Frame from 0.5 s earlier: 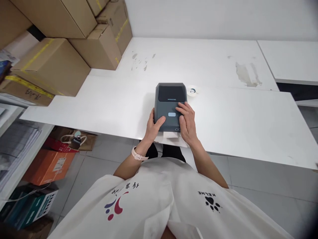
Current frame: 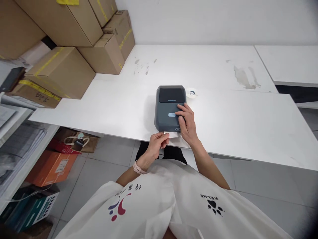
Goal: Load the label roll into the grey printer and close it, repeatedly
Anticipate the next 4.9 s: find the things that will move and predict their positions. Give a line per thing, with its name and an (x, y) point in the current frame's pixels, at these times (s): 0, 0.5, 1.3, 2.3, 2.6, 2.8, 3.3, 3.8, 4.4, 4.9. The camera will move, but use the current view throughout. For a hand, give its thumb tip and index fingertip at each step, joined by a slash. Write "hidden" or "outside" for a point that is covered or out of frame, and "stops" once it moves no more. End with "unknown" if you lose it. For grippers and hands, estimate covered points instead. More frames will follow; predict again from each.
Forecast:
grey label printer: (170, 109) (170, 108) (172, 100) stops
small white label roll: (170, 108) (170, 108) (170, 108) (204, 106) (201, 105) stops
large white label roll: (191, 95) (191, 95) (191, 95) (191, 95) (191, 95) (192, 95) (180, 99) (168, 103) stops
left hand: (171, 132)/(168, 141) (151, 123)/(154, 118) (163, 108)/(158, 95) (159, 110)/(157, 94) (158, 110)/(157, 94) (159, 110)/(157, 94) (158, 110)/(157, 94) (159, 110)/(156, 94) (158, 109)/(158, 96) (164, 112)/(156, 102)
right hand: (181, 117)/(175, 113) (174, 124)/(174, 114) (191, 68)/(193, 50) (202, 112)/(200, 104) (201, 108)/(201, 96) (191, 102)/(192, 88) unknown

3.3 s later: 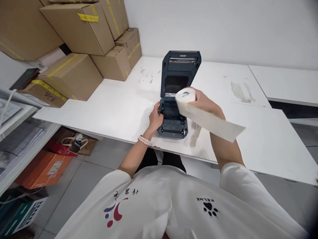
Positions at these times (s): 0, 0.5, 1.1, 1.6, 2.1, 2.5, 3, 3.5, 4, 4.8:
grey label printer: (174, 106) (174, 105) (173, 106) (173, 106) (173, 108) (174, 115) stops
large white label roll: (182, 107) (171, 110) stops
left hand: (161, 116)/(160, 101) (161, 116)/(160, 101) (161, 115)/(161, 103) (166, 118)/(159, 108) (169, 129)/(158, 115) (159, 118)/(157, 111) (167, 122)/(164, 114) (169, 140)/(168, 147) (170, 141)/(166, 148) (154, 122)/(158, 115)

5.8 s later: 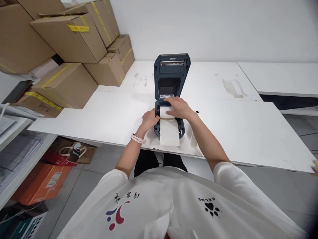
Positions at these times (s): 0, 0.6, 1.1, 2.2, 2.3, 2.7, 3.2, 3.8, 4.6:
grey label printer: (169, 105) (169, 107) (168, 107) (168, 106) (168, 106) (169, 108) (168, 108) (168, 109) (170, 117)
small white label roll: (197, 112) (197, 112) (197, 112) (165, 115) (166, 115) (168, 117) stops
large white label roll: (167, 112) (193, 95) (190, 102) stops
left hand: (156, 117)/(157, 114) (157, 117)/(158, 112) (157, 117)/(158, 112) (158, 117)/(157, 110) (159, 117)/(158, 110) (162, 116)/(159, 110) (163, 115)/(159, 109) (166, 130)/(156, 118) unknown
right hand: (167, 111)/(164, 100) (189, 106)/(188, 87) (191, 109)/(192, 98) (166, 118)/(163, 115) (167, 121)/(164, 120) (165, 131)/(161, 127) (167, 134)/(162, 129) (196, 55)/(191, 51) (177, 124)/(181, 115)

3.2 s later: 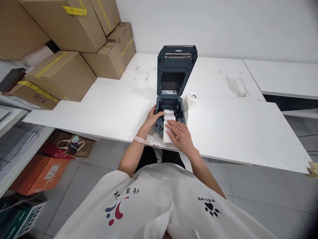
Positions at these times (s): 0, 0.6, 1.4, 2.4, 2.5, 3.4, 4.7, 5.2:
grey label printer: (170, 104) (171, 105) (171, 114) (171, 113) (171, 113) (171, 104) stops
small white label roll: (169, 113) (169, 113) (169, 113) (169, 113) (169, 113) (169, 113) (200, 114) (199, 114)
left hand: (164, 111)/(160, 104) (167, 127)/(157, 114) unknown
right hand: (168, 131)/(163, 126) (204, 46)/(199, 42) (179, 121)/(182, 112) (173, 116)/(186, 101) (174, 117)/(186, 101) (179, 88)/(182, 77) (197, 118)/(200, 109) (189, 105)/(191, 95)

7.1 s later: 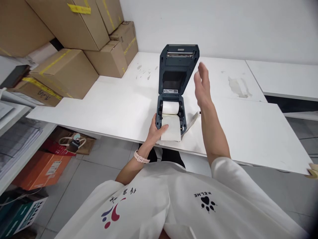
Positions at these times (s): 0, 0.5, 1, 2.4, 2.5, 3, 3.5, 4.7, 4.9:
grey label printer: (171, 104) (173, 108) (172, 111) (171, 112) (171, 112) (171, 113) (173, 103) (172, 102) (172, 102)
large white label roll: (170, 108) (170, 108) (170, 108) (170, 108) (170, 108) (170, 108) (170, 108) (206, 85) (198, 89)
left hand: (168, 124)/(157, 113) (151, 117)/(152, 112) (165, 119)/(159, 111) (156, 131)/(158, 136) (154, 127)/(155, 126) (155, 122)/(155, 114) (156, 103)/(157, 94) (160, 111)/(159, 105) (159, 112)/(159, 105)
right hand: (197, 72)/(196, 62) (193, 101)/(182, 94) (179, 118)/(185, 108) (174, 116)/(188, 101) (174, 116)/(187, 101) (182, 114)/(187, 104) (198, 94)/(194, 83) (199, 97)/(199, 78) (195, 95)/(196, 83)

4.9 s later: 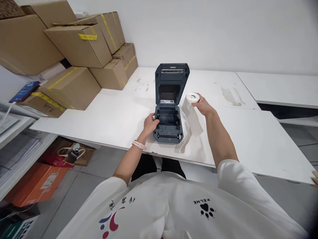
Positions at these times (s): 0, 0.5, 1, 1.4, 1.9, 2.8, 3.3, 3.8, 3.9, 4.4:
grey label printer: (168, 112) (169, 112) (169, 111) (168, 109) (169, 111) (168, 113) (168, 121) stops
small white label roll: (195, 122) (195, 122) (170, 113) (164, 118) (167, 119) (167, 119) hidden hidden hidden hidden
large white label roll: (192, 100) (187, 105) stops
left hand: (157, 121)/(157, 114) (157, 121)/(157, 114) (157, 121)/(157, 114) (158, 121)/(157, 114) (162, 120)/(158, 114) (166, 140)/(155, 126) (158, 126)/(153, 120) (159, 135)/(154, 131) (161, 141)/(159, 144) (163, 142)/(164, 151)
right hand: (190, 105)/(190, 94) (196, 121)/(196, 111) (171, 118)/(166, 113) (166, 122)/(162, 118) (164, 139)/(163, 132) (195, 60)/(184, 60) (177, 127)/(172, 121) (178, 128)/(172, 124) (178, 128)/(172, 125) (172, 130)/(168, 127)

